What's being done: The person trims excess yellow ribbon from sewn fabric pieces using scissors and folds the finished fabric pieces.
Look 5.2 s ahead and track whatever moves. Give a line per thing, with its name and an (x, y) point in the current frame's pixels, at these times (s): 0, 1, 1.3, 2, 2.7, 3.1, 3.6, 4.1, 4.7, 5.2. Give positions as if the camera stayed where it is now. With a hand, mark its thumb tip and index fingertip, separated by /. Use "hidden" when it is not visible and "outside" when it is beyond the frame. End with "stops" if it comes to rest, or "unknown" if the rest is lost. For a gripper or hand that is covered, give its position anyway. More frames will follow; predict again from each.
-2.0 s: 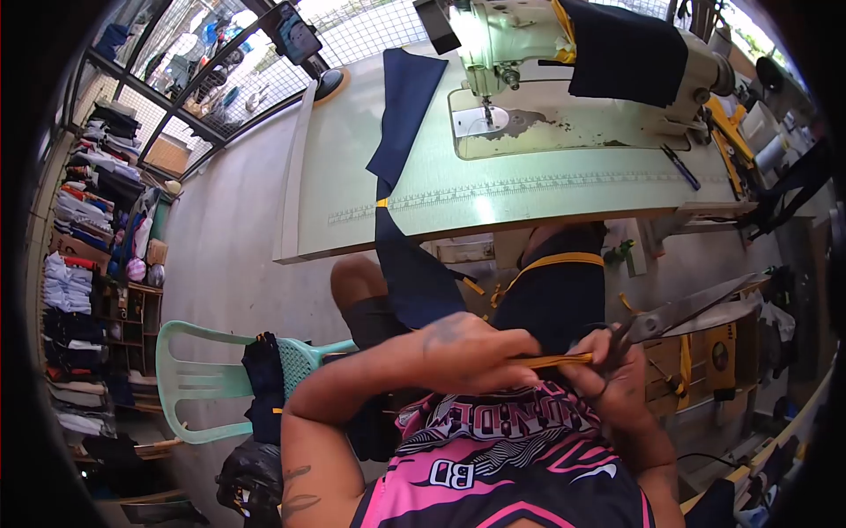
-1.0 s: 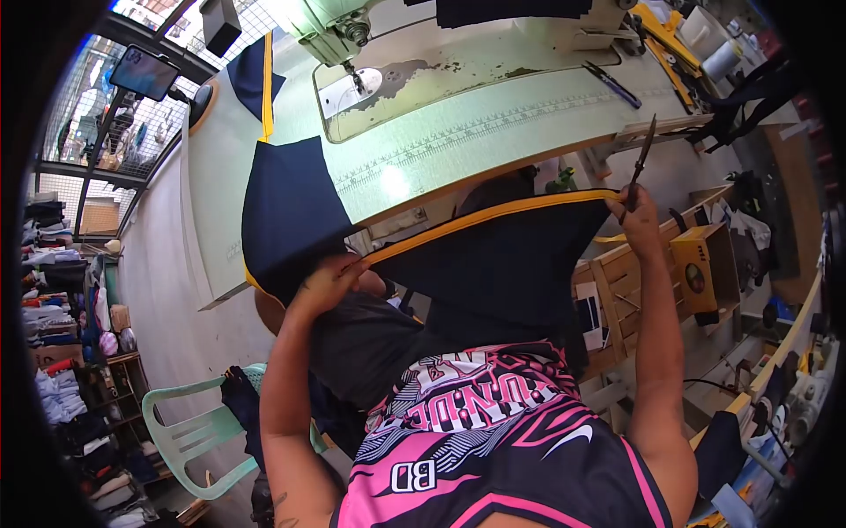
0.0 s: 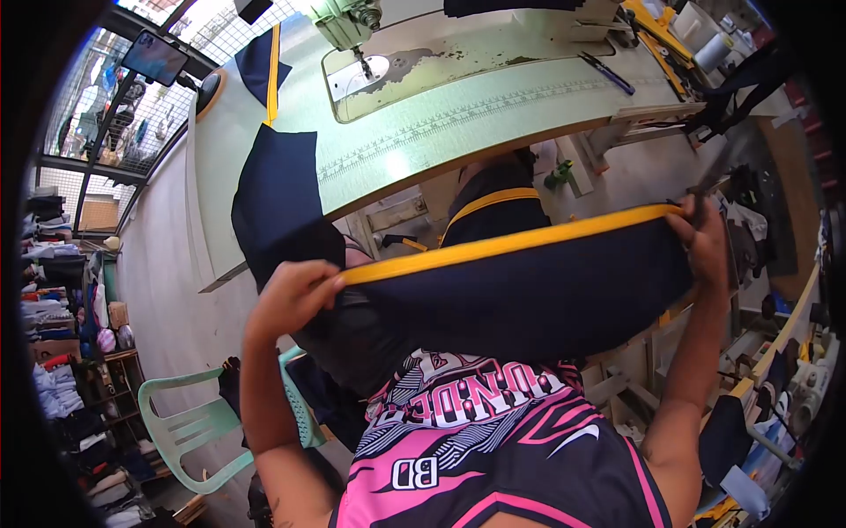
large metal scissors: (707, 178) (682, 186) (778, 257) (641, 163) (451, 287) (395, 300) (395, 306) (483, 284) (454, 252) hidden
navy fabric piece with yellow ribbon: (522, 290) (506, 246) (521, 314) (493, 260) (477, 261) (469, 258) (496, 219) stops
navy fabric piece with yellow ribbon: (280, 198) (280, 198) (280, 198) (280, 198) (280, 198) (280, 198) (250, 228) (286, 301) (286, 337) (388, 226)
left hand: (339, 285)/(336, 295) (345, 274)/(346, 273) (294, 369)/(295, 364) (351, 247)/(352, 244) (356, 248)/(358, 250) (353, 251)/(358, 258) (354, 261)/(357, 268) (470, 427)/(465, 425) (490, 493)/(491, 483) (262, 124)/(310, 70)
right hand: (670, 220)/(685, 213) (647, 216)/(659, 213) (719, 287)/(737, 281) (612, 195)/(621, 191) (477, 319)/(491, 347) (401, 312)/(420, 344) (402, 338)/(426, 354) (484, 367)/(491, 363) (429, 373)/(447, 364) unknown

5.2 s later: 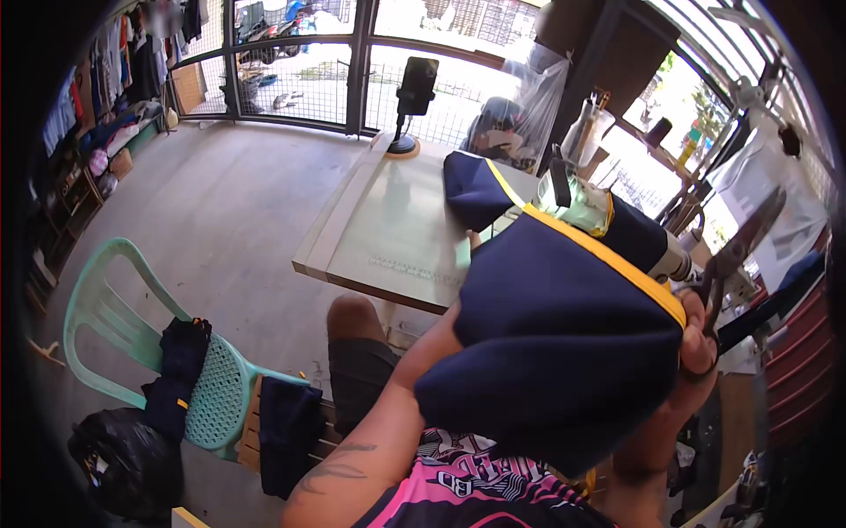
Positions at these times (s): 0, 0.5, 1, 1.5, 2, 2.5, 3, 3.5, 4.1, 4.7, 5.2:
large metal scissors: (730, 261) (612, 374) (602, 393) (617, 400) (641, 405) (492, 358) (437, 367) (434, 363) (407, 374) (409, 366) (412, 364)
navy fabric piece with yellow ribbon: (562, 337) (512, 379) (530, 381) (560, 382) (566, 384) (463, 407) (408, 414) (405, 397) stops
navy fabric piece with yellow ribbon: (476, 187) (443, 203) (460, 218) (495, 223) (463, 253) (374, 360) (354, 371) (368, 341) (342, 405) stops
navy fabric piece with yellow ribbon: hidden hidden hidden hidden (403, 212) (403, 212) (403, 212) (403, 212) (381, 244) stops
left hand: (473, 230)/(520, 232) (438, 222)/(419, 215) (438, 260)/(417, 233) (554, 313)/(536, 311) (419, 344)/(410, 338) (356, 485)/(338, 485) (348, 469)/(339, 476) (377, 307)/(373, 301) (342, 361)/(345, 360) (355, 341)/(351, 325) (362, 356)/(366, 327)
right hand: (681, 339)/(687, 330) (569, 439)/(583, 432) (566, 449)/(578, 446) (580, 467)/(595, 456) (613, 453)/(623, 445) (501, 405)/(510, 397) (451, 396)/(456, 393) (451, 395)/(457, 392) (434, 398)/(447, 401) (440, 391)/(453, 392) (449, 392)/(463, 389)

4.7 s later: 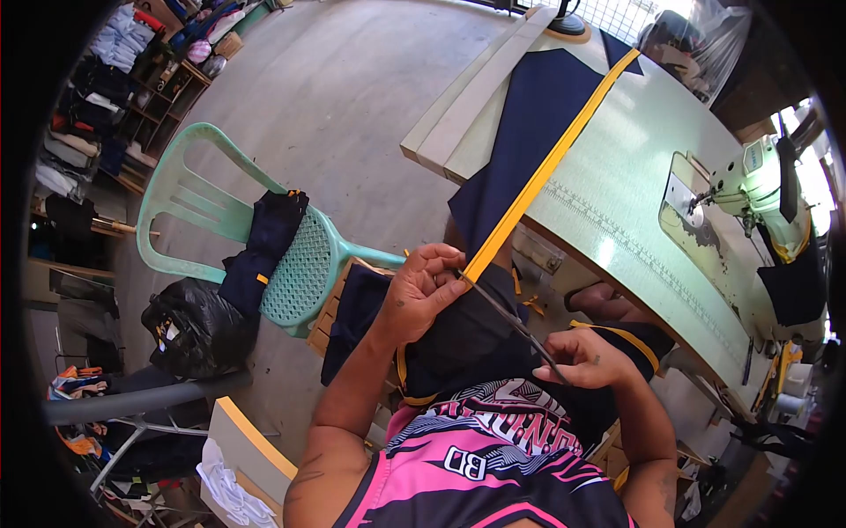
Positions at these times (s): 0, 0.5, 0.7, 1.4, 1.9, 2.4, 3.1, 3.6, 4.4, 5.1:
large metal scissors: (518, 327) (523, 325) (559, 320) (650, 226) stops
navy fabric piece with yellow ribbon: (494, 380) (494, 380) (494, 380) (494, 380) (494, 380) (473, 381) (450, 382) (659, 332) (682, 378) (675, 333)
navy fabric piece with yellow ribbon: (416, 356) (419, 348) (416, 341) (421, 357) (410, 326) (409, 314) (216, 273) (380, 148) (551, 162) (544, 164)
navy fabric piece with yellow ribbon: (529, 143) (530, 143) (535, 136) (518, 167) (465, 197) stops
left hand: (458, 279)/(459, 256) (462, 299)/(479, 261) (452, 288)/(467, 247) (421, 327)/(441, 298) (436, 289)/(440, 276) (419, 273)/(421, 258) (59, 192)/(63, 184) outside (520, 240)/(521, 228) (518, 215)/(519, 233)
right hand: (540, 374)/(554, 377) (549, 378)/(567, 379) (585, 379)/(601, 380) (658, 278)/(672, 282) (656, 276)/(671, 276) (610, 324)/(619, 316) (501, 393)/(505, 386) (712, 339)/(707, 342) (734, 384)/(726, 383) (708, 337)/(714, 327)

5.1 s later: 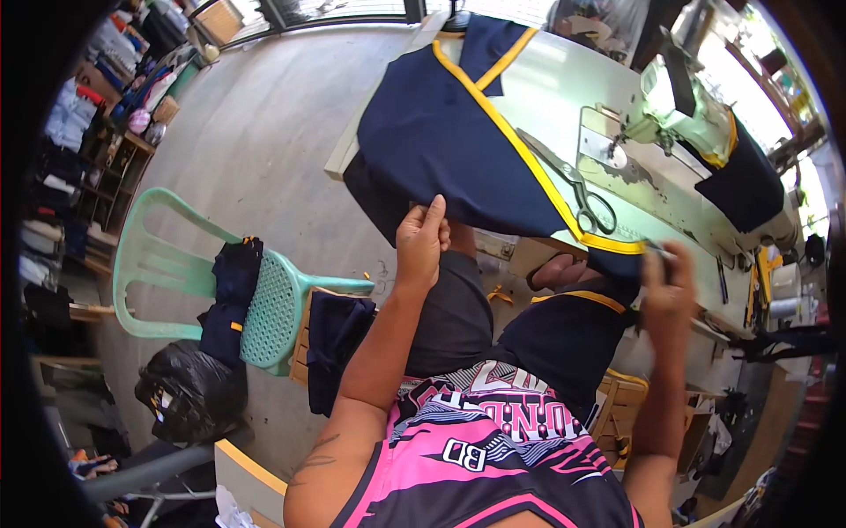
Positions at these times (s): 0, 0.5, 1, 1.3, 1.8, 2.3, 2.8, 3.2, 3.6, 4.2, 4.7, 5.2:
navy fabric piece with yellow ribbon: (619, 267) (540, 263) (540, 263) (540, 263) (603, 321) (578, 312) (585, 304) (585, 300) (550, 331) (459, 351) (421, 254) (201, 283)
navy fabric piece with yellow ribbon: (449, 152) (456, 139) (450, 135) (453, 140) (468, 154) (468, 154) (468, 154) (468, 154) (468, 154) (427, 150) (404, 208) (187, 285)
left hand: (434, 202)/(440, 218) (436, 179)/(427, 195) (439, 177)/(425, 181) (438, 180)/(427, 184) (548, 270)/(566, 277) (565, 259)/(565, 268) (561, 255)/(556, 270) (558, 255)/(548, 270) (495, 280)/(488, 272) (455, 253)/(452, 223) (410, 280)/(412, 265) (127, 256)/(128, 246)
right hand: (653, 258)/(657, 247) (507, 208)/(523, 205) (504, 212)/(527, 200) (546, 219)/(553, 211) (652, 286)/(645, 269) (605, 354)/(594, 330) (615, 346)/(608, 305) (613, 350)/(602, 312) (582, 397)/(575, 389) (526, 418)/(503, 406) (427, 263)/(406, 251) (500, 273)/(490, 251)

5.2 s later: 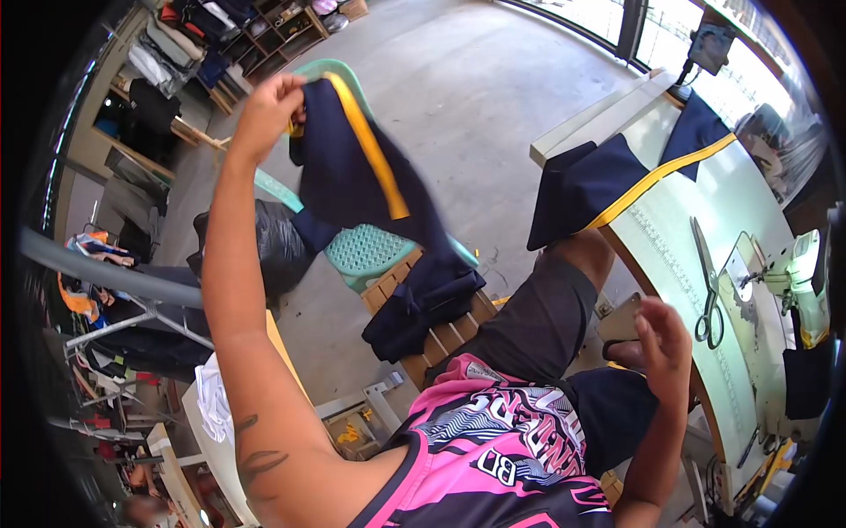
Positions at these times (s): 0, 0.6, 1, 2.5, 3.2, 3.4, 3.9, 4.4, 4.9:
large metal scissors: (710, 288) (710, 288) (710, 288) (710, 288) (710, 288) (710, 288) (709, 287) (655, 387) (597, 374)
navy fabric piece with yellow ribbon: (364, 165) (366, 218) (398, 225) (445, 241) stops
navy fabric piece with yellow ribbon: (344, 158) (366, 218) (397, 225) (445, 241) stops
navy fabric piece with yellow ribbon: (584, 189) (584, 189) (603, 183) (637, 433) (618, 407) (620, 405) (610, 405) (623, 395) (616, 406)
navy fabric piece with yellow ribbon: (695, 132) (695, 132) (695, 132) (695, 132) (695, 132) (695, 132) (695, 132) (565, 215) (582, 218)
left hand: (301, 94)/(307, 87) (355, 211)/(356, 208) (410, 196)/(407, 185) (627, 321)/(626, 316) (627, 301)/(620, 296) (631, 295)/(622, 291) (613, 313)/(604, 303) (622, 328)/(617, 322) (617, 322)/(614, 320)
right hand: (638, 327)/(640, 304) (650, 382)/(649, 374) (588, 225)/(577, 224) (672, 468)/(666, 470) (592, 463)/(601, 461) (588, 466)/(595, 463) (720, 333)/(725, 332) (651, 416)/(637, 439) (600, 403)/(575, 427)

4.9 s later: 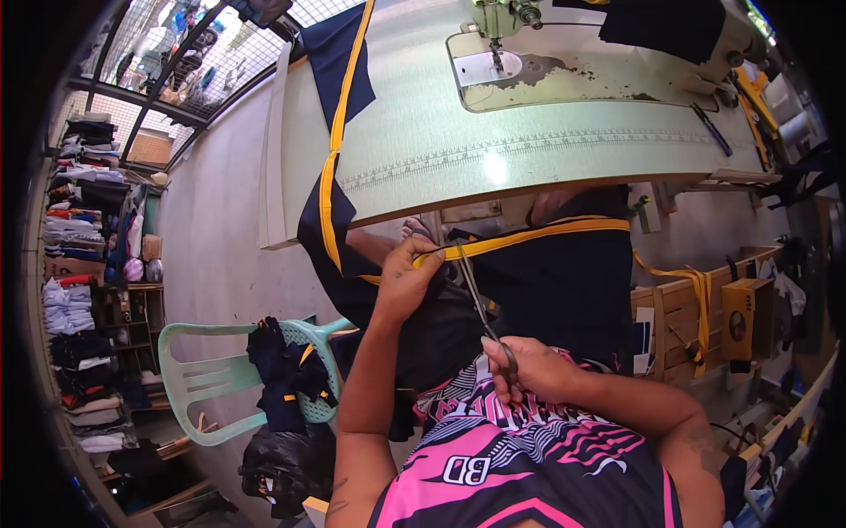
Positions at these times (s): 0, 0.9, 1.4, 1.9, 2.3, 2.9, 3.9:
large metal scissors: (478, 306) (629, 319) (791, 371) (772, 247) (710, 207) (537, 313) (616, 305)
navy fabric piece with yellow ribbon: (549, 284) (585, 264) (585, 264) (585, 264) hidden hidden hidden
navy fabric piece with yellow ribbon: (333, 238) (334, 306) (591, 392) (602, 334) (600, 262) (574, 273) (594, 280)
navy fabric piece with yellow ribbon: (341, 63) (341, 63) (341, 63) (341, 63) (341, 63) (341, 63) (339, 176)
left hand: (439, 257)/(438, 257) (512, 365)/(513, 354) (399, 276)/(380, 290) (457, 291)/(450, 285) (481, 240)/(472, 241) (441, 254)/(440, 248) (477, 265)/(478, 256)
right hand: (487, 339)/(499, 373) (509, 372)/(542, 356) (706, 420)/(738, 396) (725, 295)/(740, 286) (687, 241)/(694, 238) (557, 354)/(565, 376) (603, 354)/(611, 348)

